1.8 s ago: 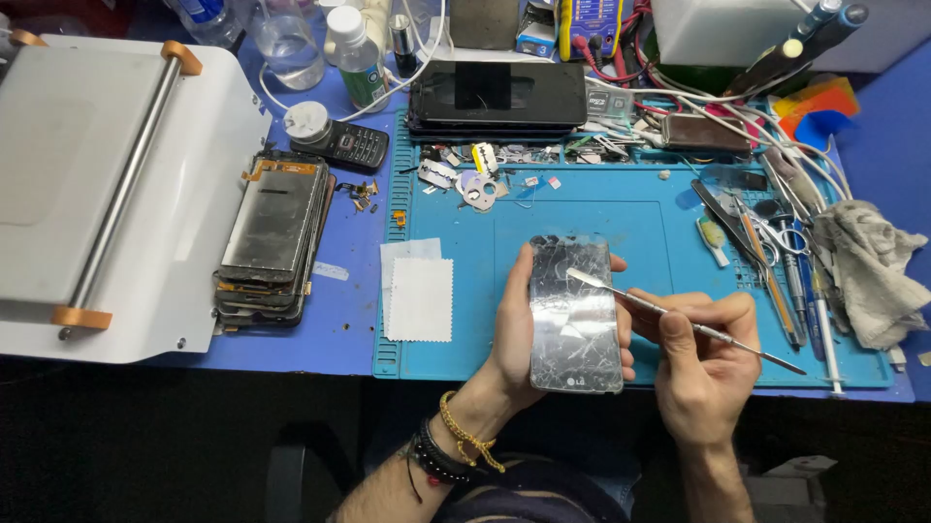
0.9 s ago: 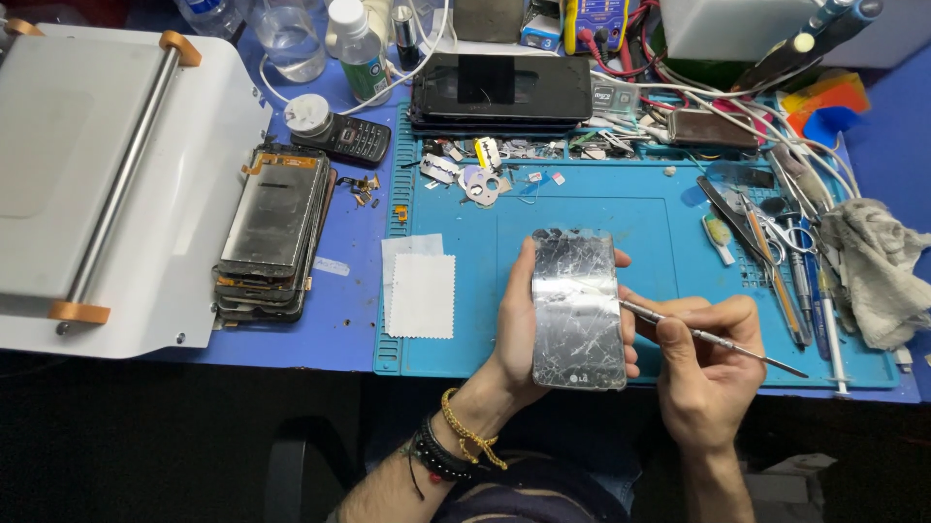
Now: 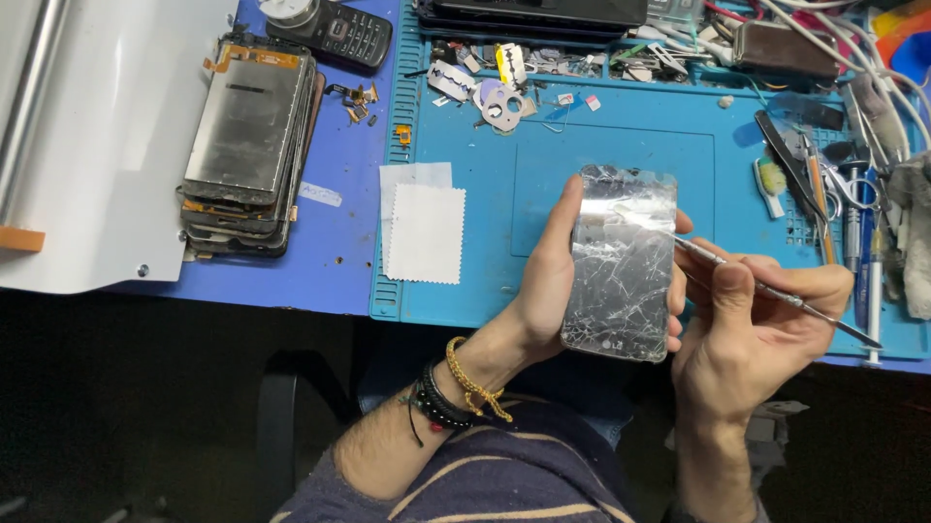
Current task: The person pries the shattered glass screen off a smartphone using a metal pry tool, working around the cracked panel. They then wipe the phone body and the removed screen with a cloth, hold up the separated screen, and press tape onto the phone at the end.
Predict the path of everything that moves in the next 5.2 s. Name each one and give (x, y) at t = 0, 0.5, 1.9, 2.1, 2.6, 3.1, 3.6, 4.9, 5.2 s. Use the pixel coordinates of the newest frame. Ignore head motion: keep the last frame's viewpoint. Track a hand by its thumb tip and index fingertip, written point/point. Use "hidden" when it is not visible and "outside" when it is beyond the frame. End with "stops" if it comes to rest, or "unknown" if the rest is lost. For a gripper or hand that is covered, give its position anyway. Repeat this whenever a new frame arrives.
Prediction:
metal pry tool: (746, 280) (732, 278) (735, 277) (731, 274) (730, 271) (729, 275) (725, 274) (748, 272) (738, 276)
left hand: (571, 176)/(682, 233) (558, 175)/(669, 227) (564, 177)/(667, 234) (562, 178)/(668, 233) (562, 177)/(667, 232) (563, 174)/(670, 230) (554, 172)/(664, 225) (575, 171)/(680, 239) (576, 174)/(680, 242)
right hand: (735, 268)/(761, 282) (719, 270)/(740, 279) (717, 270)/(738, 278) (718, 267)/(737, 279) (712, 264)/(735, 273) (722, 265)/(744, 274) (711, 266)/(733, 278) (740, 264)/(754, 265) (724, 268)/(735, 272)

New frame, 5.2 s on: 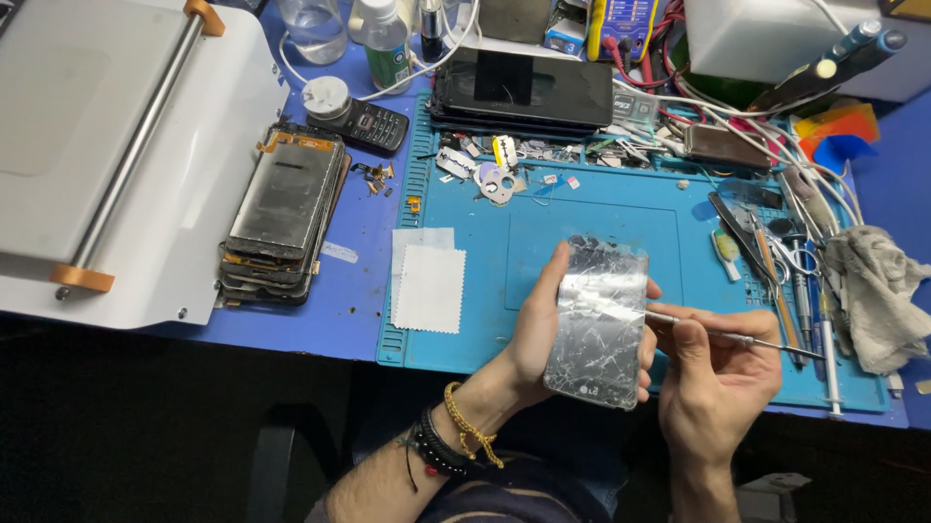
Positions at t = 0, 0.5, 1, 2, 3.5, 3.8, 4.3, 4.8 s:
metal pry tool: (704, 330) (704, 315) (692, 323) (688, 323) (681, 329) (681, 328) (686, 326) (692, 330)
right hand: (692, 323)/(703, 326) (698, 312)/(715, 316) (678, 319)/(694, 333) (677, 321)/(689, 334) (664, 320)/(690, 330) (662, 315)/(689, 330) (674, 320)/(699, 318) (675, 316)/(701, 321)

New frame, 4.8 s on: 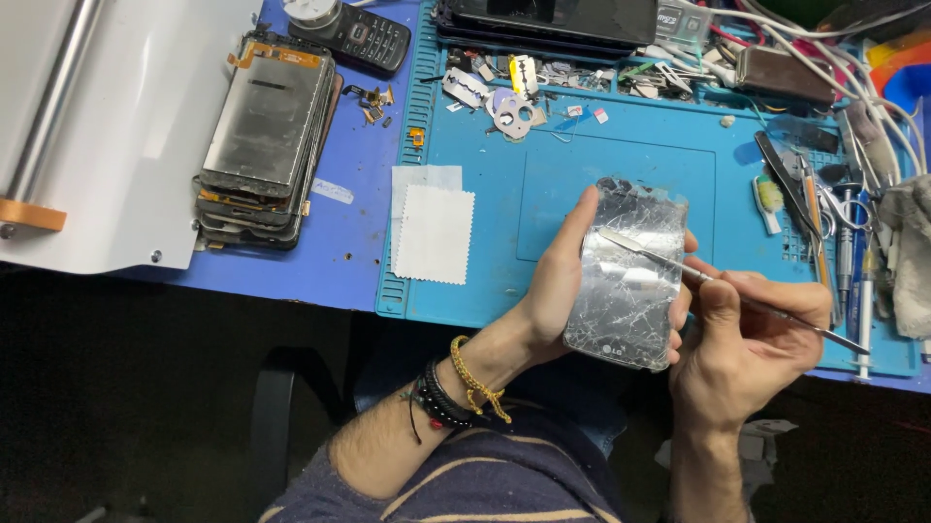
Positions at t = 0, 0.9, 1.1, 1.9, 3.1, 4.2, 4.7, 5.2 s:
metal pry tool: (733, 292) (719, 285) (720, 282) (740, 285) (748, 286) (741, 278) (756, 283) (747, 284)
right hand: (715, 276)/(743, 283) (702, 276)/(720, 285) (701, 274)/(723, 275) (726, 276)/(752, 276) (736, 275)/(757, 278) (720, 269)/(741, 276) (750, 276)/(760, 281) (730, 270)/(747, 280)

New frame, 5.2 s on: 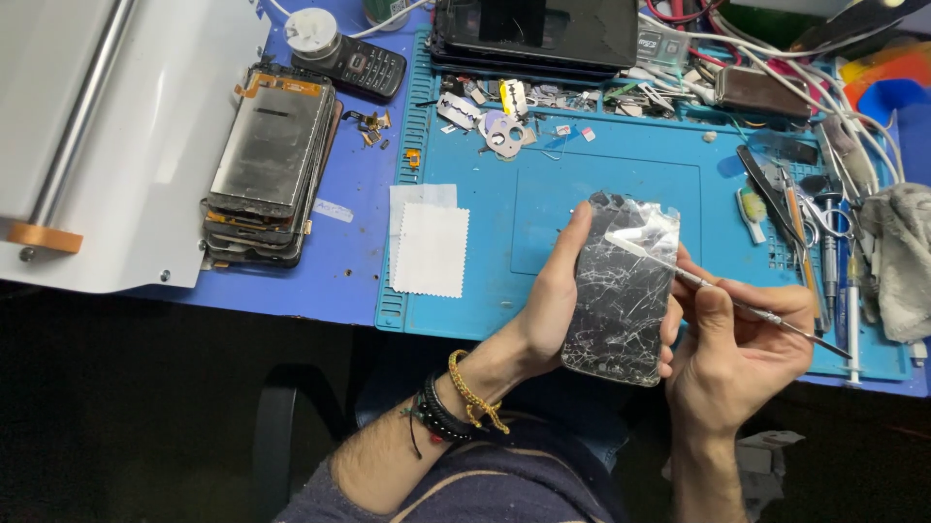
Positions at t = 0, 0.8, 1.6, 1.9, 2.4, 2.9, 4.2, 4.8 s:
left hand: (578, 202)/(682, 270) (575, 202)/(676, 261) (575, 201)/(674, 266) (576, 202)/(675, 269) (576, 202)/(675, 271) (577, 201)/(674, 270) (582, 206)/(682, 268) (579, 207)/(676, 291)
right hand: (709, 285)/(727, 295) (698, 289)/(724, 303) (701, 291)/(720, 305) (708, 287)/(720, 301) (708, 289)/(715, 299) (701, 286)/(718, 296) (718, 285)/(757, 294) (697, 289)/(723, 298)

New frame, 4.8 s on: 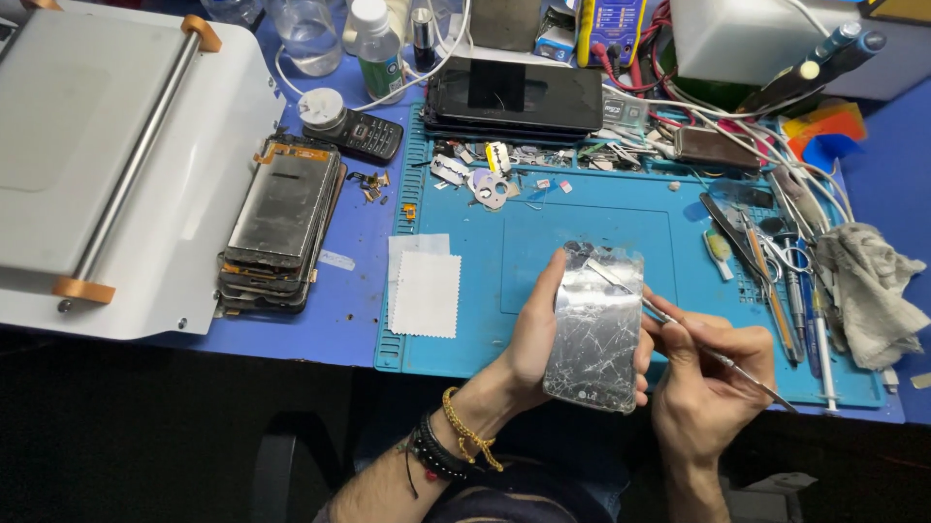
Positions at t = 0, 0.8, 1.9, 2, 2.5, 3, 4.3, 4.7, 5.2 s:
left hand: (559, 250)/(652, 325) (558, 247)/(651, 302) (559, 251)/(650, 307) (560, 252)/(649, 309) (562, 251)/(652, 313) (560, 249)/(652, 312) (562, 245)/(652, 299) (562, 247)/(651, 327) (562, 250)/(651, 318)
right hand: (673, 323)/(698, 330) (675, 328)/(700, 340) (661, 328)/(682, 340) (662, 327)/(686, 334) (677, 327)/(702, 336) (660, 325)/(680, 338) (675, 321)/(697, 328) stops

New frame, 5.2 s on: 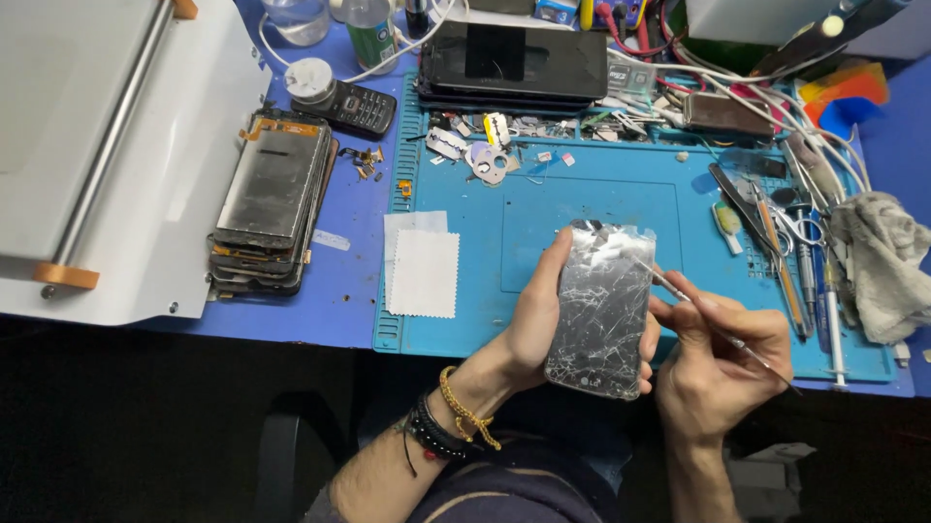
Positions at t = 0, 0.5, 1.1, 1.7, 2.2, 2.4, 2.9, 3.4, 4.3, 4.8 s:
metal pry tool: (706, 315) (730, 311) (727, 310) (713, 321) (692, 328) (691, 326) (706, 322) (688, 324) (680, 316) (684, 317)
left hand: (563, 228)/(657, 298) (576, 228)/(669, 241) (574, 229)/(673, 247) (564, 226)/(663, 241) stops
right hand: (687, 300)/(706, 310) (724, 300)/(742, 311) (719, 299)/(735, 315) (697, 314)/(720, 331) (675, 313)/(701, 324) (674, 315)/(697, 323) (687, 319)/(703, 335) (673, 313)/(698, 321) (665, 302)/(677, 313) (667, 305)/(686, 321)

